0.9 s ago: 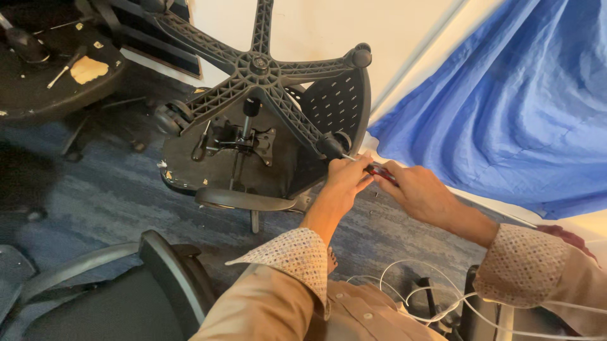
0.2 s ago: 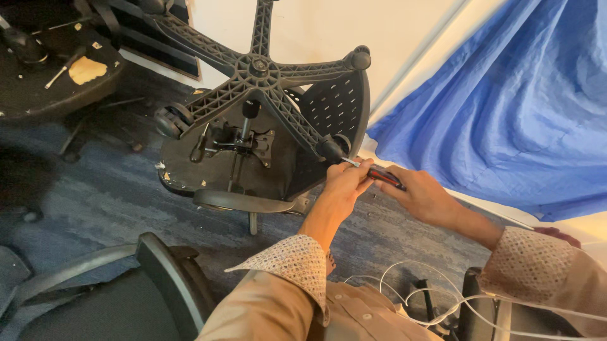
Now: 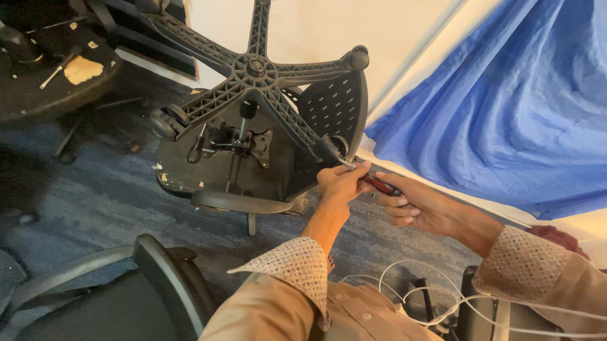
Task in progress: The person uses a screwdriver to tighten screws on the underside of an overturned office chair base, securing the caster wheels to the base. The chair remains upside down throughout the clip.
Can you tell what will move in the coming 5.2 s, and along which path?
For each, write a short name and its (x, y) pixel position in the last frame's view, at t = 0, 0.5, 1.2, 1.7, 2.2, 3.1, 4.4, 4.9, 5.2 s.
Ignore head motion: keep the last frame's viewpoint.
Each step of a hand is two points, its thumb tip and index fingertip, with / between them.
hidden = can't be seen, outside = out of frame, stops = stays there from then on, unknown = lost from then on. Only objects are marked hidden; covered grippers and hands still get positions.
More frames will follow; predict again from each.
red and black screwdriver: (372, 179) (375, 175) (368, 175) (367, 173) (367, 177) (358, 179) stops
left hand: (369, 160)/(365, 163) (365, 165)/(365, 160) (361, 161)/(359, 163) (362, 153)/(364, 163) (363, 164)/(352, 176) (350, 163)/(354, 171) (350, 162)/(351, 172) (352, 163)/(346, 175) (354, 165)/(352, 167)
right hand: (382, 173)/(375, 194) (381, 169)/(366, 190) (375, 166)/(368, 188) (369, 182)/(382, 178) (366, 188)/(374, 179) (359, 189)/(370, 183) (360, 185)/(366, 192) (360, 187)/(362, 181) (364, 177)/(351, 198)

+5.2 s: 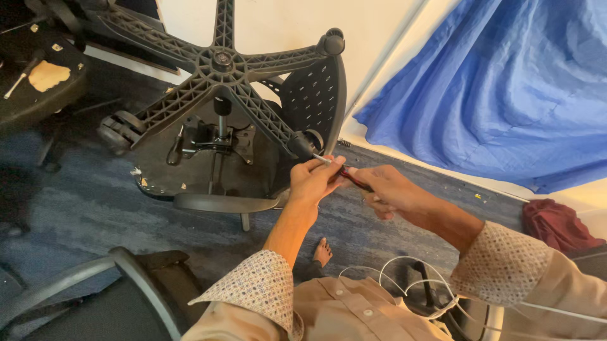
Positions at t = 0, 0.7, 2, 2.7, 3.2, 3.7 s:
red and black screwdriver: (348, 174) (371, 164) (353, 158) (349, 160) (346, 167) (345, 164)
left hand: (343, 156)/(341, 159) (312, 162)/(306, 127) (314, 171)/(310, 147) (313, 167)/(308, 148) (313, 166)/(310, 149) (318, 163)/(314, 146)
right hand: (353, 170)/(341, 192) (376, 171)/(389, 186) (358, 170)/(356, 147) (350, 175)/(347, 152) (348, 161)/(338, 181) (349, 170)/(346, 181)

